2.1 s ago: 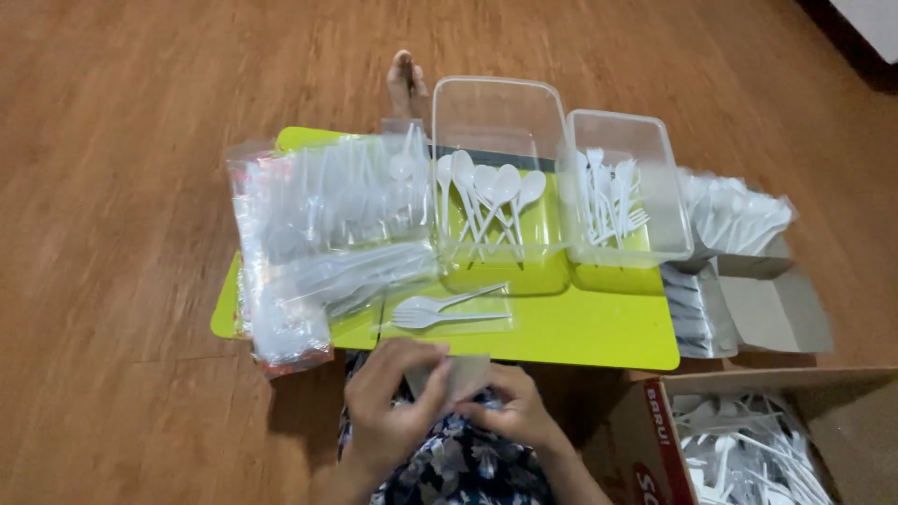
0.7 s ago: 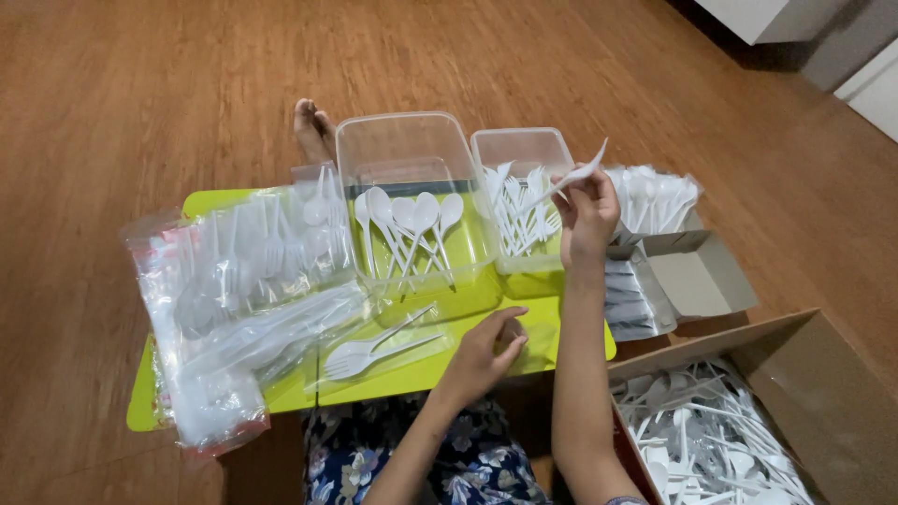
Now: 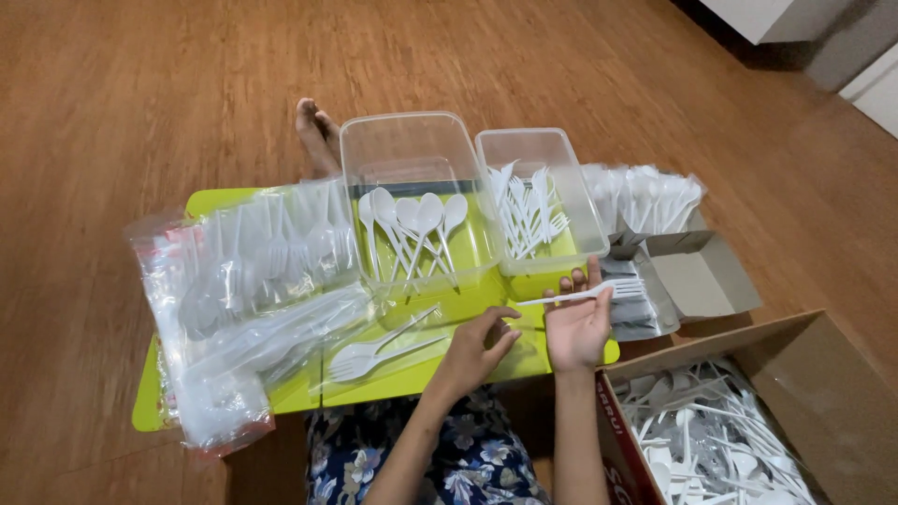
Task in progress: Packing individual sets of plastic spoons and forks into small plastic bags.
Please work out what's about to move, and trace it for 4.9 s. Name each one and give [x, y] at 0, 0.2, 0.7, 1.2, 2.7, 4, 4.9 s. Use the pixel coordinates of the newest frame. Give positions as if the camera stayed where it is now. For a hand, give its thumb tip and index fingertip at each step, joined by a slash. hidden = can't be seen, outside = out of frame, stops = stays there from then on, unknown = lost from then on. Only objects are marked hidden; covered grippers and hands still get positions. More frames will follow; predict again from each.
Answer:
small clear plastic bag: [525, 359] [525, 361] [523, 370] [525, 374] [514, 373] [513, 367] [485, 355]
white plastic fork: [582, 295] [583, 300] [580, 302] [579, 302] [521, 338] [527, 356] [495, 350]
white plastic spoon: hidden hidden hidden hidden [444, 191] [506, 307] [472, 345]
left hand: [515, 339]/[518, 322] [516, 336]/[517, 327] [516, 349]/[521, 343] [518, 353]/[522, 346] [508, 331]/[509, 323] [515, 343]/[505, 305] [490, 325]/[495, 293]
right hand: [612, 288]/[593, 260] [614, 292]/[582, 268] [611, 298]/[565, 282] [605, 292]/[561, 274] [480, 180]/[470, 174] [521, 280]/[497, 267] [497, 378]/[497, 336]

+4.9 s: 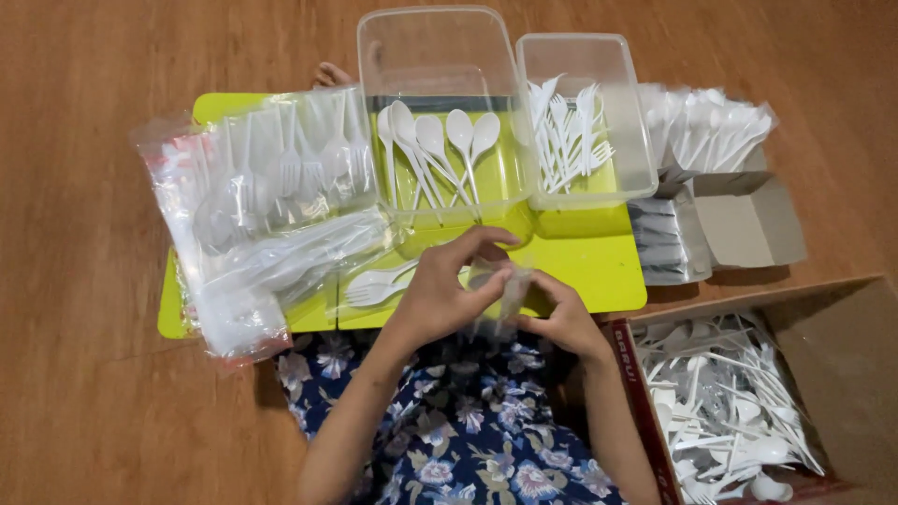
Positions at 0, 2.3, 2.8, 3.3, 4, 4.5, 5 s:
small clear plastic bag: [500, 306] hidden hidden [445, 221] stops
white plastic fork: [511, 302] hidden hidden [444, 231] stops
white plastic spoon: [487, 295] hidden hidden [436, 216] stops
bagged spoon and fork set: hidden [329, 169] [321, 154] [305, 97] [448, 285] [447, 278] [473, 232]
left hand: [508, 278]/[517, 243] [302, 141]/[320, 122] [334, 146]/[348, 132] [288, 57]/[287, 59] [431, 277]/[414, 263] [442, 286]/[412, 273] [430, 236]/[423, 227]

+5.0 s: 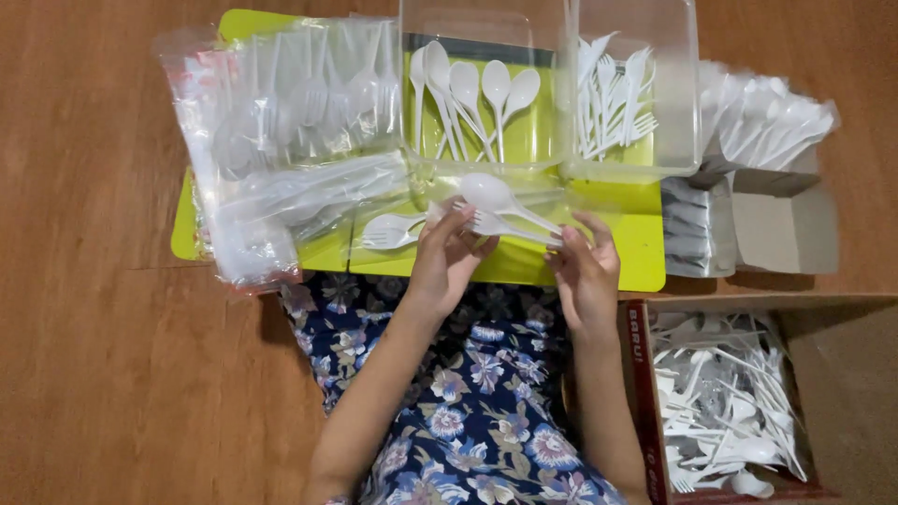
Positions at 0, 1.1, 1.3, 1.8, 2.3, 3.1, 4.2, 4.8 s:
bagged spoon and fork set: [508, 217] [549, 226] stops
pile of bagged cutlery sets: [317, 192] [317, 192] [317, 192] [296, 209] [294, 204] [302, 201] [326, 205] [326, 205]
left hand: [472, 216]/[466, 206] [401, 260]/[402, 247] [278, 243]/[255, 220] [249, 217]/[253, 212] [247, 234]/[258, 199] [322, 232]/[308, 199] [259, 279]/[265, 275] [364, 323]/[363, 322]
right hand: [572, 232]/[580, 220] [469, 255]/[469, 246] [363, 241]/[356, 225] [317, 217]/[302, 182] [323, 220]/[306, 168] [361, 212]/[322, 168] [276, 292]/[255, 272] [344, 299]/[339, 293]

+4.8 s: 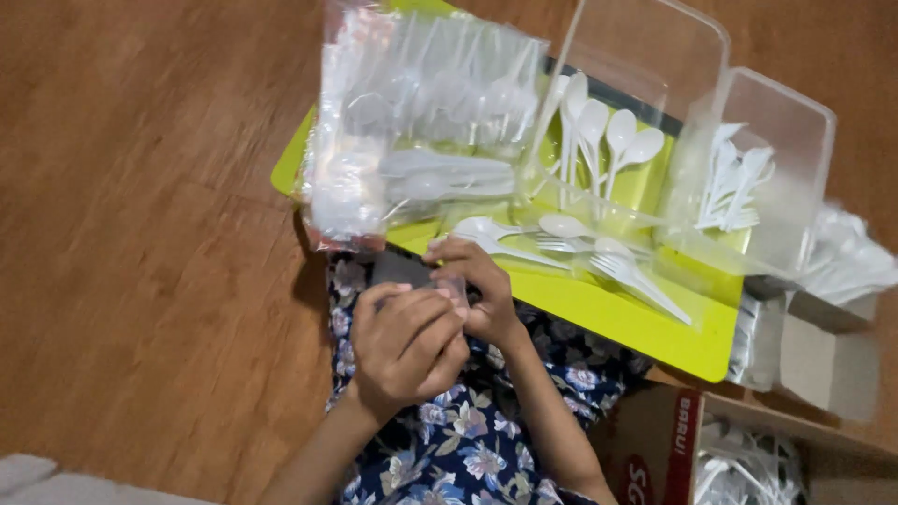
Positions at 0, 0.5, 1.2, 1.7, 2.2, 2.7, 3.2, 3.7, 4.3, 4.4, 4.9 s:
small clear plastic bag: [424, 285] [618, 308] [605, 344] [597, 348] [598, 347] [598, 349] [598, 350] [596, 353] [591, 349] [591, 350] [596, 355]
white plastic fork: hidden hidden [777, 161] [701, 353] [696, 312] [668, 294] [676, 308] [617, 344] [620, 331] [619, 334] [629, 323]
white plastic spoon: hidden [619, 160] [619, 160] [619, 160] [619, 160] [619, 160] [619, 160] [619, 160] [606, 146] [602, 148] [631, 136]
left hand: [466, 316]/[467, 315] [611, 280]/[625, 279] [623, 323]/[631, 313] [622, 326]/[624, 317] [617, 323]/[612, 315] [621, 326]/[614, 316] [613, 332]/[614, 322] [611, 322]/[619, 296] [612, 320]/[620, 313] [615, 320]/[620, 314] [616, 322]/[626, 299]
right hand: [434, 286]/[427, 279] [755, 205]/[774, 193] [774, 213]/[796, 194] [663, 311]/[652, 301] [651, 307]/[692, 274] [626, 309]/[662, 277] [677, 318]/[725, 298] [661, 247]/[673, 223] [594, 173]/[603, 144] [598, 176]/[606, 145] [642, 183]/[638, 174]

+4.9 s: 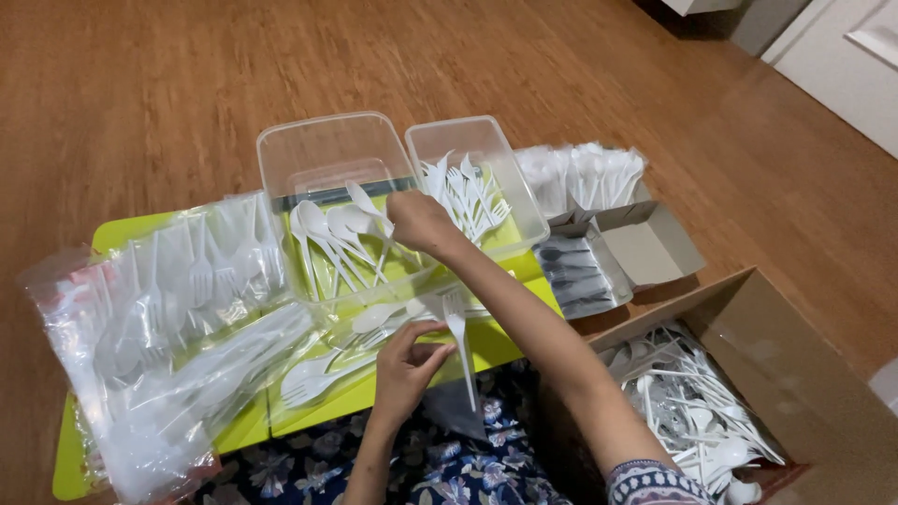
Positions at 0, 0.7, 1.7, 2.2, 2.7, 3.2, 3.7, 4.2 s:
small clear plastic bag: [456, 387] [453, 400] [460, 401] [453, 402] [448, 401] [451, 405] [455, 397] [472, 405]
white plastic fork: [462, 344] [463, 379] [467, 374] [463, 379] [461, 379] [452, 384] [455, 391] [477, 389]
white plastic spoon: [370, 209] [464, 275] [453, 312] [447, 316] [441, 347] [432, 382] [444, 398] [463, 408]
left hand: [452, 350]/[446, 328] [449, 355]/[450, 348] [446, 354]/[425, 312] [453, 364]/[442, 313] [453, 364]/[407, 289] [447, 353]/[435, 312] [451, 353]/[445, 337] [439, 355]/[440, 316]
right hand: [407, 232]/[401, 227] [458, 301]/[460, 282] [448, 343]/[448, 312] [452, 332]/[468, 282] [452, 331]/[453, 304] [441, 342]/[455, 335] [462, 341]/[461, 326] [472, 433]/[461, 371]

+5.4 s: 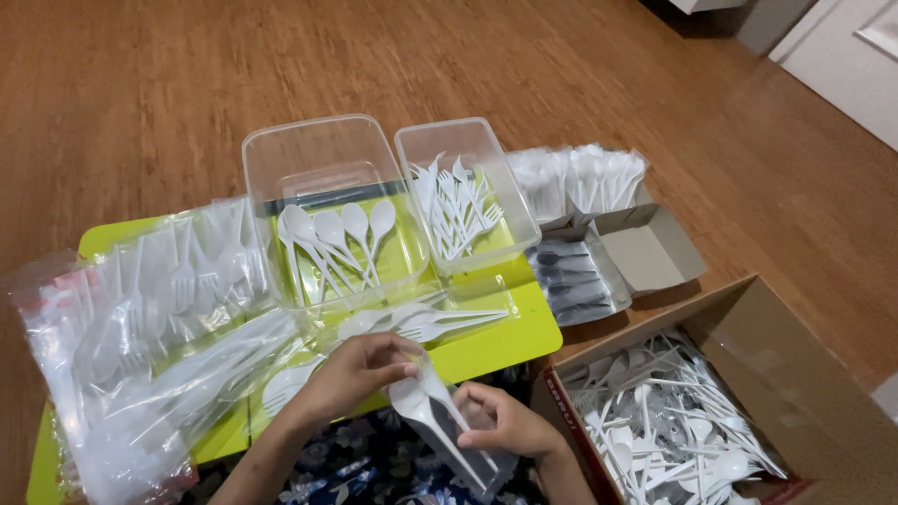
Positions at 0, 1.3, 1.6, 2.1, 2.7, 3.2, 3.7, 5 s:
small clear plastic bag: [452, 425] [435, 403] [434, 394] [445, 387] [433, 294] [426, 296] stops
white plastic fork: [452, 407] [442, 393] [441, 383] [450, 383] [436, 301] stops
white plastic spoon: [434, 426] [420, 407] [420, 402] [434, 389] [432, 286] [423, 289] stops
left hand: [411, 373]/[420, 361] [392, 389]/[411, 354] [391, 353]/[401, 360] [401, 355]/[416, 356] [372, 325]/[391, 293] [362, 346]/[368, 325] [172, 500]/[148, 484] [116, 488]/[115, 474]
right hand: [463, 443]/[455, 416] [468, 434]/[457, 423] [468, 432]/[457, 425] [477, 415]/[465, 400] [472, 296]/[468, 271] [431, 334]/[447, 285] outside/[203, 479] [177, 490]/[126, 472]

